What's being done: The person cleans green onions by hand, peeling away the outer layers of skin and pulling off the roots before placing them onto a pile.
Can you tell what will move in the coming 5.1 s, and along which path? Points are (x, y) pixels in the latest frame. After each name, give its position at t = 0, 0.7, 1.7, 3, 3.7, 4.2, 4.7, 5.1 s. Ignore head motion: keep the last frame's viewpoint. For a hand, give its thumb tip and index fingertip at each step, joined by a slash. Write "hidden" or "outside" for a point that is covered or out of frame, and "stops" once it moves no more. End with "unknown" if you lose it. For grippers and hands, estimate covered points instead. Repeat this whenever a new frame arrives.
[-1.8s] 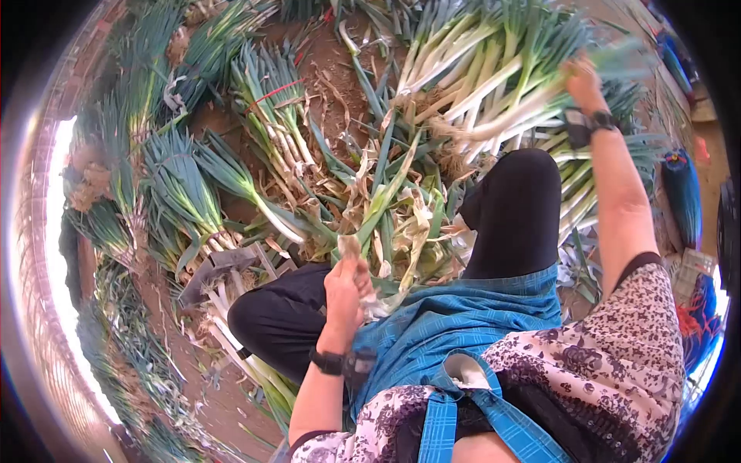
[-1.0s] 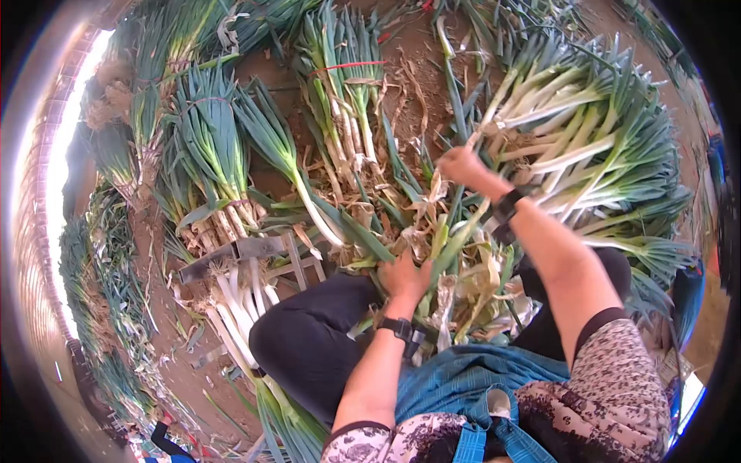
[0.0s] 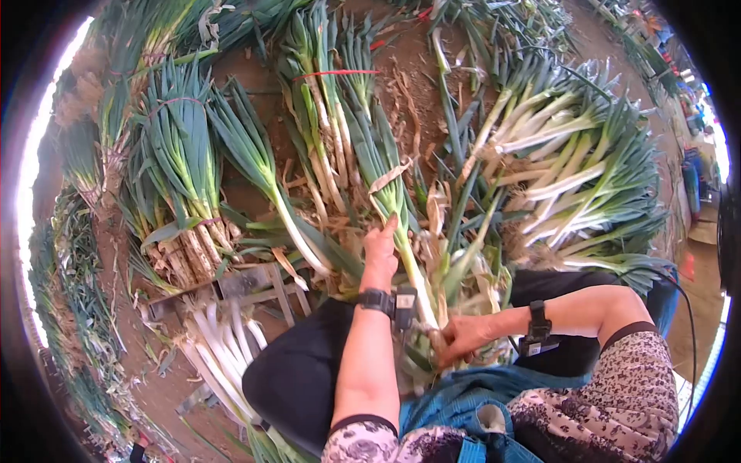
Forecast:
thick green onion with broad leaves: (396, 222) (443, 271) (557, 233) (541, 241) (549, 248) (551, 276) (538, 294) (549, 251)
left hand: (393, 216)/(396, 220) (422, 249)/(436, 255) (544, 259)/(546, 252) (515, 316)/(511, 306) (522, 315)/(511, 301) (523, 302)/(522, 305) (513, 312)/(514, 320) (463, 325)/(444, 334)
right hand: (437, 354)/(445, 353) (472, 362)/(483, 356) (566, 231)/(552, 228) (555, 226)/(546, 223) (572, 233)/(559, 224) (573, 256)/(555, 246) (571, 274)/(545, 261) (577, 246)/(564, 217)

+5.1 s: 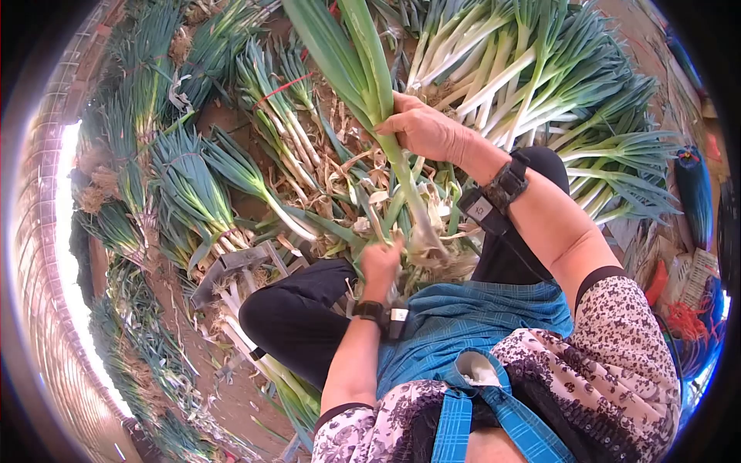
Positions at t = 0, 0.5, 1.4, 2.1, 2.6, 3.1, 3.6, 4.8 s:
thick green onion with broad leaves: (388, 139) (381, 147) (397, 124) (391, 129) (412, 127) (440, 111) (462, 107) (532, 88)
left hand: (402, 242)/(391, 255) (398, 179)/(388, 173) (406, 243)/(399, 243) (377, 170)/(378, 171) (386, 188)/(385, 184) (415, 228)/(434, 238) (397, 269)/(387, 254) (393, 309)/(391, 336)
right hand: (373, 119)/(359, 107) (364, 144)/(386, 91) (375, 108)/(410, 68) (384, 110)/(372, 92) (395, 86)/(390, 87) (429, 54)/(418, 60) (466, 55)/(463, 60) (550, 50)/(545, 53)

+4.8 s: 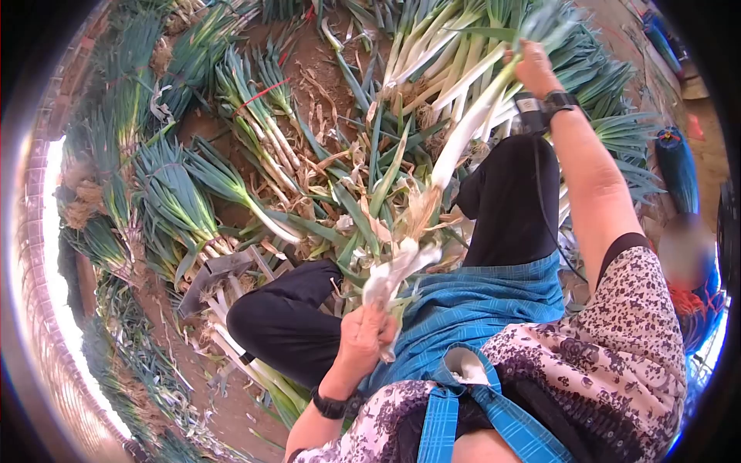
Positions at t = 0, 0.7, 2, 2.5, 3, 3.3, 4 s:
thick green onion with broad leaves: (505, 76) (482, 49) hidden hidden hidden hidden hidden
slender green onion with few leaves: hidden hidden (255, 181) (336, 204) (345, 165) (353, 148) (382, 121)
left hand: (378, 295)/(379, 325) (370, 244)/(351, 224) (277, 190)/(279, 194) (325, 205)/(336, 200) (368, 239)/(366, 230) (365, 182)/(380, 183) (397, 209)/(399, 206)
right hand: (521, 39)/(516, 42) (477, 33)/(477, 37) (303, 202)/(311, 207) (360, 239)/(367, 225) (327, 143)/(331, 149) (330, 112)/(332, 119) (367, 70)/(364, 79)

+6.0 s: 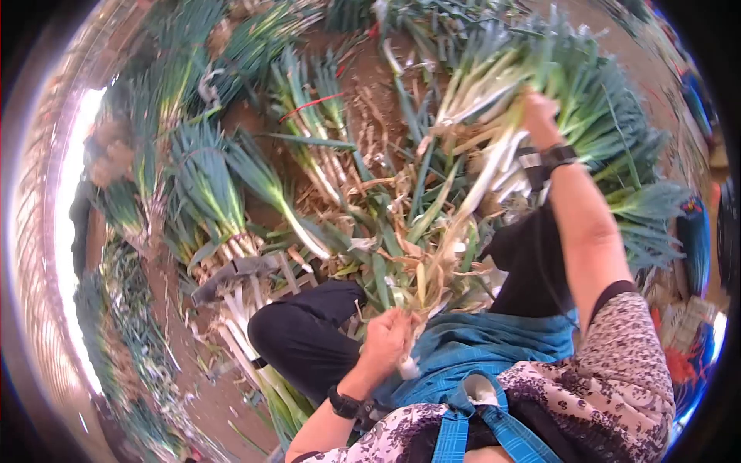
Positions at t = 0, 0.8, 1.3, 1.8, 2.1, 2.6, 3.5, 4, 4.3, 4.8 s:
long green onion with forked leaves: hidden (315, 150) (320, 205) (361, 241) (366, 242) (366, 236) (381, 213) (454, 138) (446, 155) (433, 173)
left hand: (411, 311)/(417, 318) (361, 272)/(348, 242) (322, 213)/(316, 213) (351, 224)/(366, 224) (353, 226)/(362, 225) (353, 226)/(362, 224) (370, 206)/(384, 213) (416, 267)/(409, 273) (431, 193)/(432, 186) (423, 178)/(435, 179)
right hand: (532, 111)/(532, 106) (336, 202)/(337, 198) (385, 284)/(384, 284) (329, 321)/(322, 308) (344, 351)/(359, 345) (532, 265)/(545, 263) (424, 250)/(428, 245) (443, 105)/(440, 114) (444, 111)/(434, 119) (429, 126)/(413, 130)

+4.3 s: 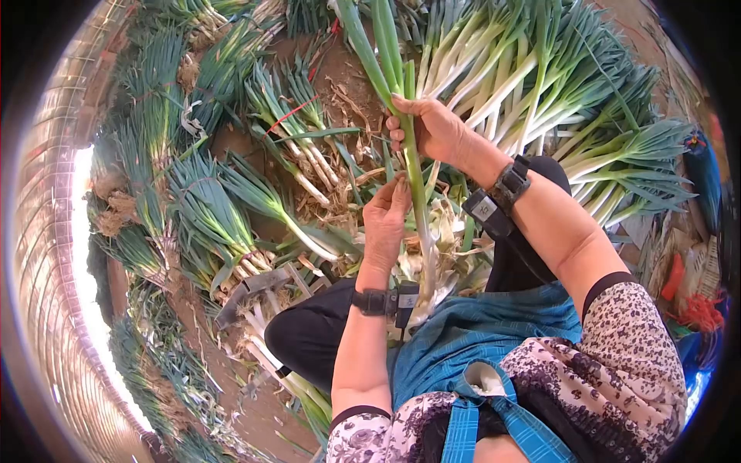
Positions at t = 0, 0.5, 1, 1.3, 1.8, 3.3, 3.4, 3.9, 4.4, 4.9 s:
long green onion with forked leaves: (409, 141) (400, 163) (393, 171) (395, 157) (409, 139) (415, 134) (420, 129) (441, 130) (466, 124) (464, 116)
left hand: (400, 184)/(404, 175) (392, 170)/(405, 167) (394, 188)/(390, 187) (400, 204)/(399, 201) (413, 245)/(397, 232) (400, 215)/(399, 212) (411, 224)/(410, 226) (437, 214)/(457, 222) (409, 303)/(427, 318) (404, 304)/(367, 277)
right hand: (395, 98)/(388, 108) (381, 118)/(369, 125) (380, 159)/(372, 153) (377, 143)/(385, 138) (386, 120)/(405, 107) (394, 117)/(411, 111) (400, 104)/(413, 102) (430, 73)/(426, 88) (467, 65)/(464, 71) (466, 57)/(463, 65)

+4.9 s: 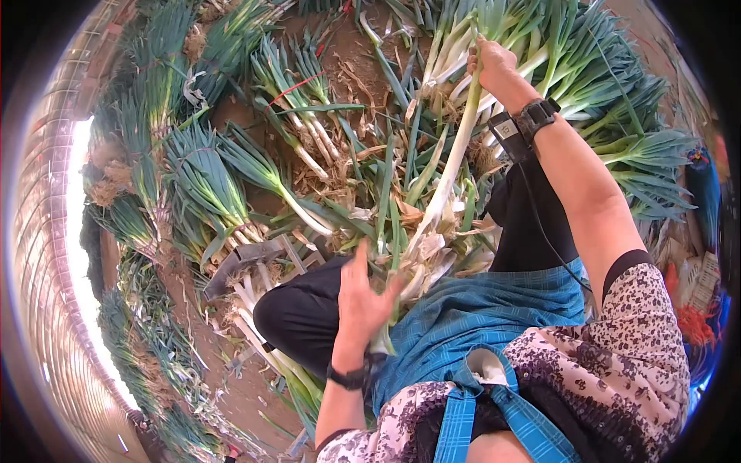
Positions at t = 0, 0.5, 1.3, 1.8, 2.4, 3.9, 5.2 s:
thick leafy green onion with brown roots: hidden hidden (298, 130) (306, 150) (371, 208) (345, 195) (404, 143)
left hand: (402, 276)/(365, 245) (442, 237)/(454, 241) (336, 234)/(322, 206) (340, 235)/(320, 208) (343, 193)/(355, 187) (304, 163)/(321, 164) (400, 158)/(407, 159)
right hand: (480, 39)/(476, 46) (481, 42)/(480, 49) (308, 177)/(315, 167) (336, 180)/(342, 183) (395, 244)/(401, 263) (337, 172)/(352, 178) (384, 121)/(381, 123)

